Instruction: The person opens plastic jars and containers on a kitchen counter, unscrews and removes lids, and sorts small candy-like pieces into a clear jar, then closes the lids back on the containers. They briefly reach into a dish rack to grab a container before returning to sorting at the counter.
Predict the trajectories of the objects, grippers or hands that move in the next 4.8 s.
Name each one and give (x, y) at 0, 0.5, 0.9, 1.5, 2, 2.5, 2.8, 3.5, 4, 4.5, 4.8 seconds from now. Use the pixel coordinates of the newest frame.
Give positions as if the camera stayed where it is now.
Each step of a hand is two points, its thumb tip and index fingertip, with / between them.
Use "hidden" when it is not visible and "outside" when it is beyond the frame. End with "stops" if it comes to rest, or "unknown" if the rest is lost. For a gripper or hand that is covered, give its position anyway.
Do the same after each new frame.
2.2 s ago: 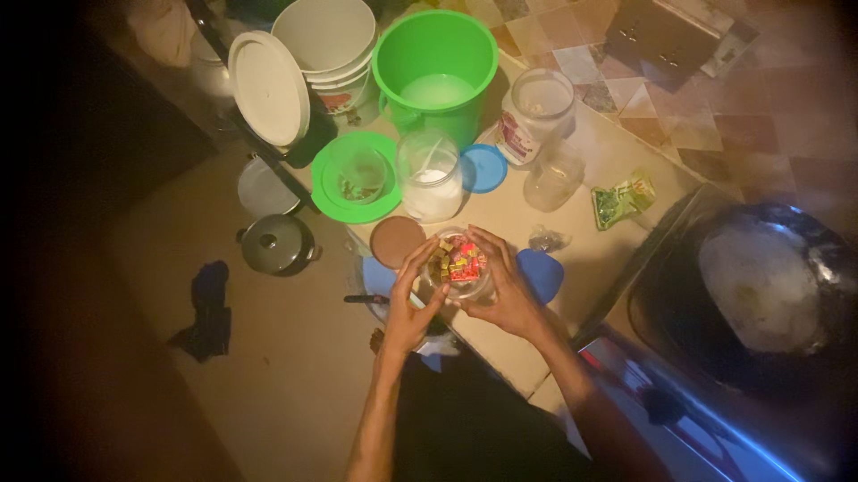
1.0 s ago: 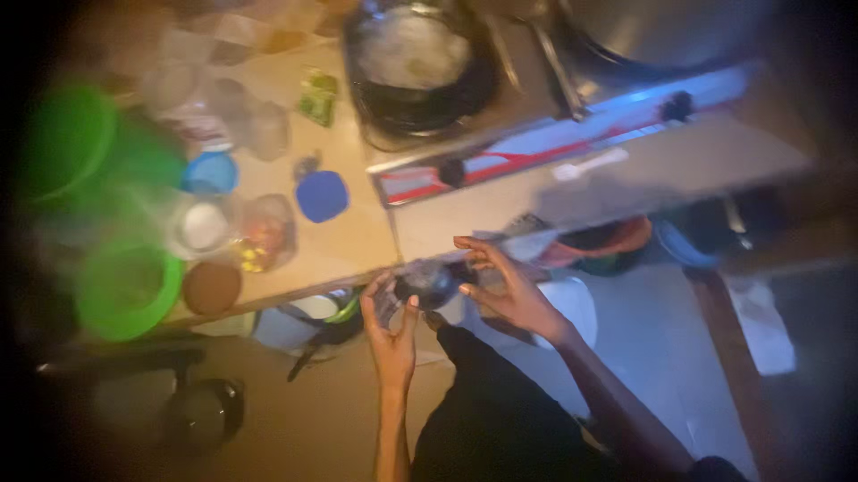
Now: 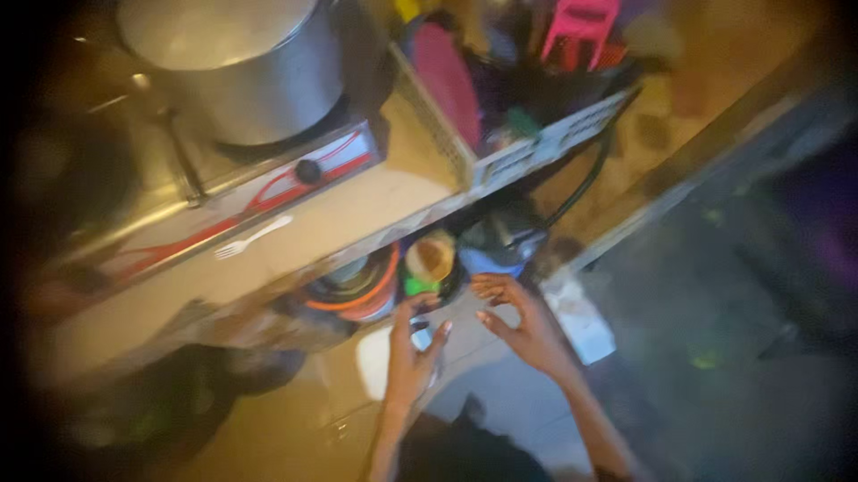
left hand: (448, 321)/(431, 295) (460, 208)/(448, 188) (421, 56)/(416, 46) (426, 5)/outside outside outside outside outside outside outside outside
right hand: (478, 315)/(478, 283) (496, 193)/(495, 167) (470, 68)/(469, 41) (448, 34)/(441, 15) outside outside outside outside (387, 12)/outside (383, 2)/outside outside

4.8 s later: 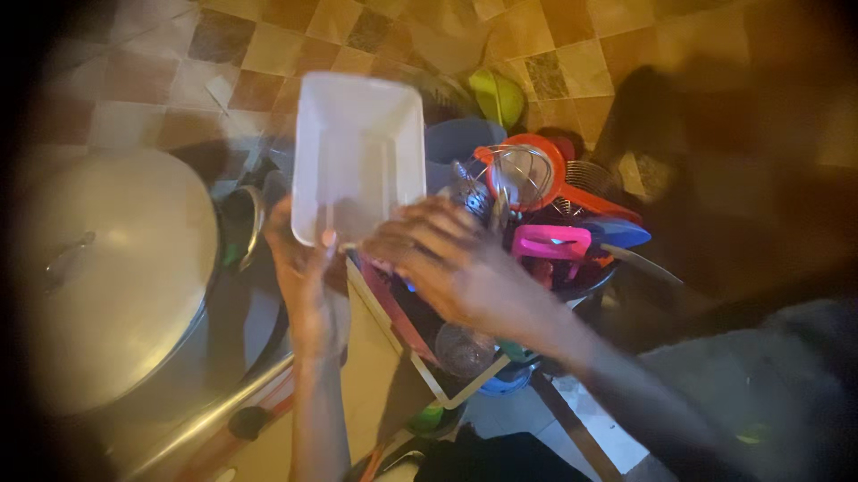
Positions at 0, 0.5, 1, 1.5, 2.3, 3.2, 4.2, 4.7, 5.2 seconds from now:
white rectangular plastic container: (359, 159) (531, 29) (540, 81) (535, 93) hidden hidden hidden hidden hidden
left hand: (332, 236)/(294, 197) (510, 2)/outside (510, 44)/(501, 53) (463, 59)/(445, 52) (307, 477)/(281, 438) outside outside outside outside
right hand: (399, 276)/(371, 243) (573, 39)/outside (566, 78)/(557, 51) (575, 73)/(565, 46) (349, 432)/(323, 417) outside outside outside outside

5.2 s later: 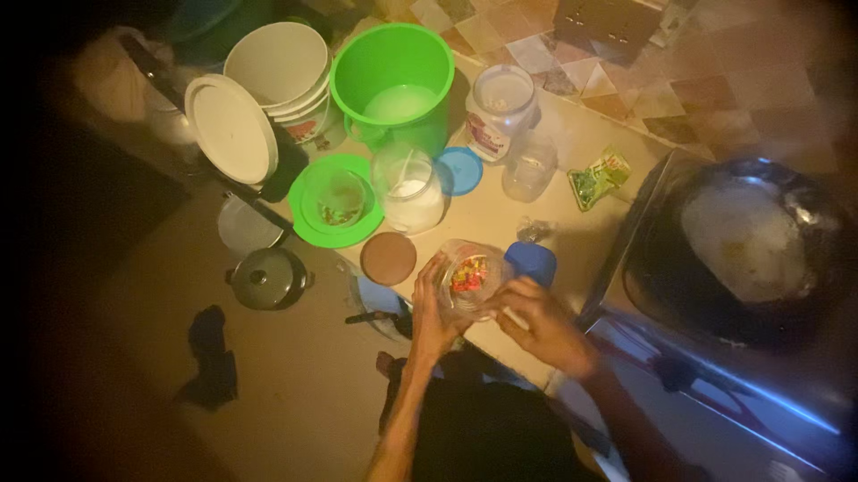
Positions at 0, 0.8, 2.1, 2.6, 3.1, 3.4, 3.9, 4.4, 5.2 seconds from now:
clear ribbed plastic jar: (472, 278) (467, 271) (502, 266) (451, 260) (486, 229) (467, 241) (446, 270) (463, 280) (455, 276)
red seasoning sachet: (468, 280) hidden hidden (412, 267) (482, 230) (432, 236) (413, 272) (451, 288) (466, 281)
bunch of small yellow wrapped cubes: (471, 269) hidden hidden (404, 241) (526, 244) (494, 240) stops
left hand: (485, 311)/(442, 255) (496, 304)/(432, 245) (496, 311)/(474, 258) (431, 263)/(389, 234) (503, 252)/(456, 189) (461, 247)/(403, 200) (385, 262)/(407, 248) (403, 265)/(444, 270) (409, 284)/(404, 277)
right hand: (495, 316)/(486, 306) (463, 284)/(456, 278) (521, 247)/(517, 228) (504, 239)/(491, 230) (539, 232)/(519, 225) (528, 242)/(518, 233) (486, 281)/(469, 271) (477, 288)/(461, 282) (476, 278)/(456, 264)

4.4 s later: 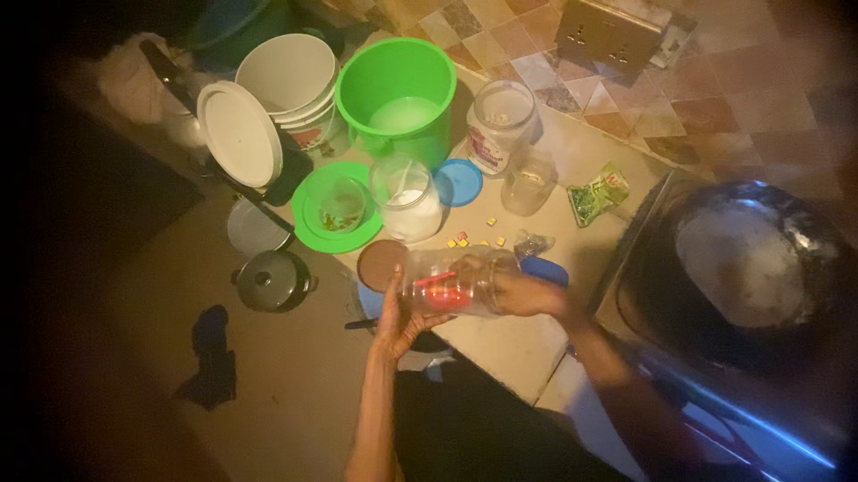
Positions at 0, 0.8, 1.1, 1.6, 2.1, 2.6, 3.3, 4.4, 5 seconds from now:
clear ribbed plastic jar: (453, 283) (445, 279) (441, 295) (449, 287) (460, 288) (455, 276) (452, 286) (443, 263) (437, 291)
red seasoning sachet: (441, 291) (455, 285) (451, 282) (448, 275) (447, 286) (493, 278) (515, 270) (522, 237) (470, 250)
left hand: (395, 267)/(436, 273) (403, 286)/(398, 279) (395, 280)/(405, 280) (416, 282)/(424, 273) (415, 283)/(426, 280) (404, 282)/(417, 274) (400, 286)/(419, 276) (409, 286)/(377, 279) (405, 301)/(397, 297)
right hand: (467, 291)/(451, 285) (464, 281)/(446, 267) (475, 323)/(441, 308) (455, 308)/(426, 278) (441, 293)/(429, 270) (517, 288)/(498, 269) (552, 280)/(542, 269) (533, 242)/(527, 233) (468, 267)/(468, 249)

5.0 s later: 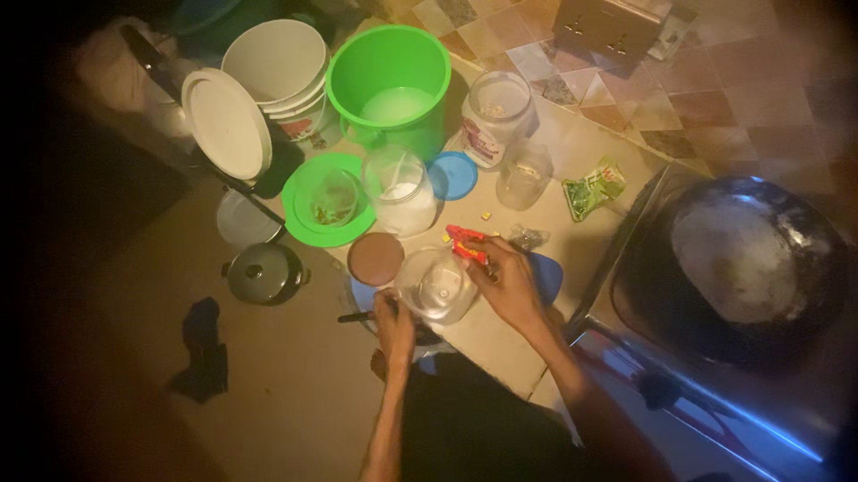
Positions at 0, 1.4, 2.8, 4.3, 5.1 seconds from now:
clear ribbed plastic jar: (434, 284) (435, 262) (453, 271) (470, 272) (460, 272)
red seasoning sachet: (468, 244) (440, 240) (454, 270) hidden hidden
left hand: (401, 294)/(393, 290) (440, 282)/(384, 240) (467, 309)/(446, 243) (470, 311)/(456, 247) (470, 310)/(443, 244)
right hand: (466, 261)/(466, 242) (457, 232)/(442, 206) (468, 288)/(458, 275) (437, 292)/(426, 271) (441, 298)/(422, 271)

